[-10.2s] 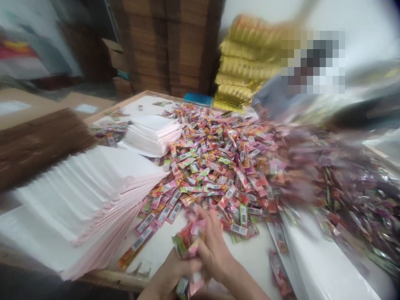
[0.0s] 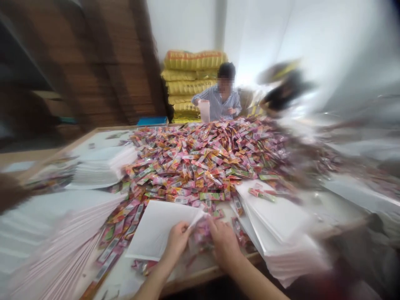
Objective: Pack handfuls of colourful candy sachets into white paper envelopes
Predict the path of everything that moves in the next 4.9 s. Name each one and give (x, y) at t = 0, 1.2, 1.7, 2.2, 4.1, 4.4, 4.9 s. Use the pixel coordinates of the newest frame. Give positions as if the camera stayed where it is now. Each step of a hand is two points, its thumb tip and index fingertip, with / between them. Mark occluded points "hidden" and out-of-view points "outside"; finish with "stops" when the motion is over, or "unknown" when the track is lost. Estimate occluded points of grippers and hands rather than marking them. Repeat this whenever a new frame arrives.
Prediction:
handful of colourful candy sachets: (202, 233) (210, 247) (209, 245) (207, 265) hidden hidden hidden
white paper envelope: (160, 230) (208, 183) (209, 189) (188, 213) (203, 270) (205, 263) (207, 266)
left hand: (196, 225)/(195, 232) (205, 224)/(197, 234) (200, 233)/(200, 216) (204, 253)/(199, 228) (216, 258)/(227, 246) outside outside/(210, 295)
right hand: (212, 242)/(205, 216) (209, 235)/(210, 220) (207, 234)/(210, 223) (203, 254)/(203, 234) (228, 293)/(217, 282) (244, 288)/(235, 292) outside

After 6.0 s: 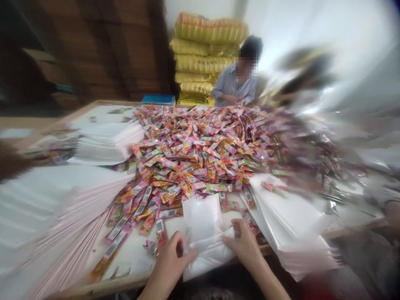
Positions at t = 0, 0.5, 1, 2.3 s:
white paper envelope: (205, 233) (264, 163) hidden hidden
right hand: (226, 237)/(231, 225) (285, 168)/(282, 175) (216, 160)/(217, 158) (186, 197)/(189, 196)

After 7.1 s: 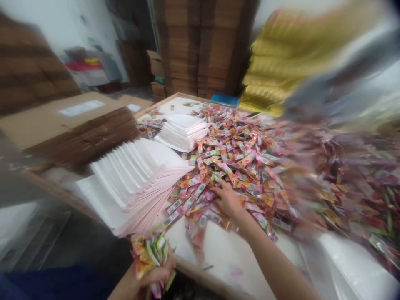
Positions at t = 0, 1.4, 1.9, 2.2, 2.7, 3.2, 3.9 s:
handful of colourful candy sachets: (151, 258) hidden hidden hidden (193, 220) (187, 220) (189, 220)
right hand: (216, 199)/(211, 189) (264, 174)/(261, 165) (298, 200)/(308, 193) (274, 177)/(279, 170) (305, 236)/(296, 229) (250, 201)/(250, 202) (259, 235)/(255, 231)

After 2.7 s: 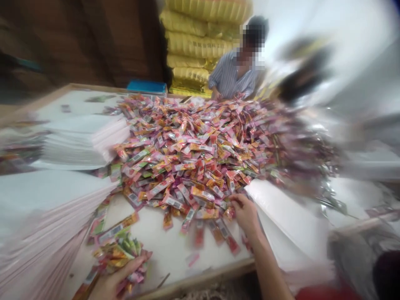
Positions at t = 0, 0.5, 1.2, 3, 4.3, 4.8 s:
handful of colourful candy sachets: (123, 259) (114, 265) (119, 263) (154, 255) (140, 241) hidden
left hand: (141, 263)/(141, 254) (131, 261)/(130, 248) (137, 263)/(137, 252) (170, 265)/(170, 257) (162, 246)/(157, 244) unknown
right hand: (235, 202)/(230, 199) (189, 196)/(190, 196) (199, 227)/(195, 226) (245, 223)/(244, 225) (213, 219)/(205, 210) (222, 219)/(220, 218)

